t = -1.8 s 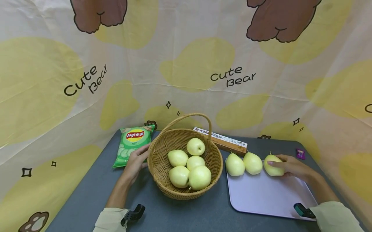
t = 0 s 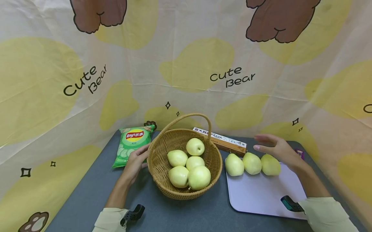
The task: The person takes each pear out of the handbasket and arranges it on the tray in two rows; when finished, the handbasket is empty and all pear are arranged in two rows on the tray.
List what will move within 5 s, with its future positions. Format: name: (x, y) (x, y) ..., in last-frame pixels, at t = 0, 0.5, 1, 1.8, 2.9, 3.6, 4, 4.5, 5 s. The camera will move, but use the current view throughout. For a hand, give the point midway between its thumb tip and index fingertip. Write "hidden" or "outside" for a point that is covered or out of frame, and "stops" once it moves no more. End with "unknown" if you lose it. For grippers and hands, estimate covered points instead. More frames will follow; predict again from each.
yellow-green pear: (199, 178) (199, 178) (199, 178) (199, 178) (197, 177) (196, 167) (203, 160) (224, 155) (248, 159)
right hand: (253, 142) (227, 141) (204, 149) (194, 173) (193, 178) (192, 165) (200, 157) (222, 153) (245, 154)

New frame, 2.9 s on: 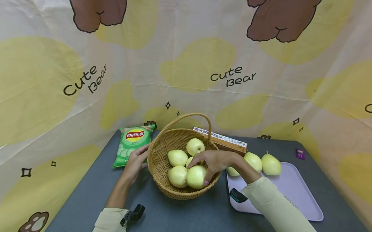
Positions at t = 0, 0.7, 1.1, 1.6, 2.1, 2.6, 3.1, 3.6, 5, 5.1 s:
yellow-green pear: (198, 177) (196, 167) (203, 160) (224, 155) (248, 159) (269, 161) (289, 161) (295, 164) (291, 166) (292, 166)
right hand: (193, 178) (192, 165) (200, 157) (223, 153) (246, 154) (268, 156) (291, 157) (296, 160) (291, 162) (292, 162)

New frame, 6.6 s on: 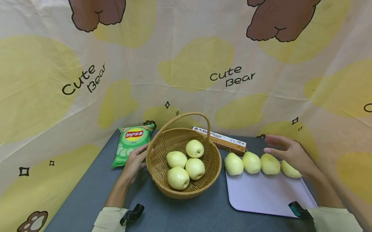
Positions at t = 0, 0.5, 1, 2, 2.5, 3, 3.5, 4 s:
right hand: (264, 143) (231, 139) (204, 138) (174, 136) (169, 142) (168, 149) (168, 155) (171, 161)

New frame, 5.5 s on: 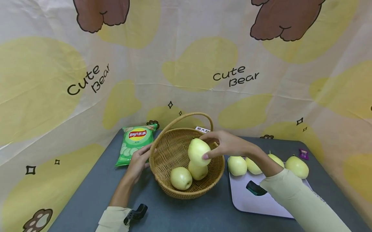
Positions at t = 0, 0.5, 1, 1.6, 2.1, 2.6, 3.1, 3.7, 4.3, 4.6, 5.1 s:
yellow-green pear: (199, 152) (222, 156) (238, 167) (246, 184) (245, 190) (244, 194) (244, 194) (243, 192) (243, 193) (239, 195) (239, 195)
right hand: (196, 150) (222, 152) (239, 163) (247, 178) (246, 186) (245, 189) (244, 188) (243, 187) (245, 185) (248, 181) (244, 166)

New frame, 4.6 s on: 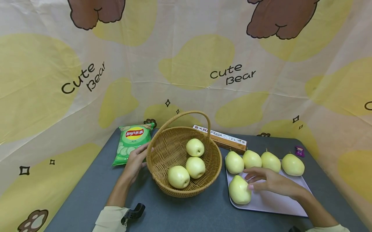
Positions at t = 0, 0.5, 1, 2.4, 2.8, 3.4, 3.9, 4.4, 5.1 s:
yellow-green pear: (195, 148) (195, 148) (195, 148) (195, 148) (195, 148) (195, 148) (177, 158) stops
right hand: (245, 179) (241, 163) (222, 150) (182, 131) (181, 133) (184, 139) (184, 144) (178, 144) (173, 154)

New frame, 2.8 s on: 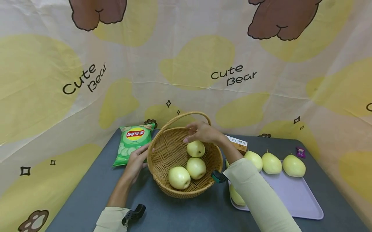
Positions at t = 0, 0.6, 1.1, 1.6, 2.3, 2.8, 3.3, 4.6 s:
yellow-green pear: (196, 149) (196, 149) (177, 159) (177, 159) (177, 160) (176, 161) (174, 152) (234, 167)
right hand: (182, 134) (185, 139) (184, 145) (179, 145) (174, 155) (172, 161) (171, 152) (233, 163)

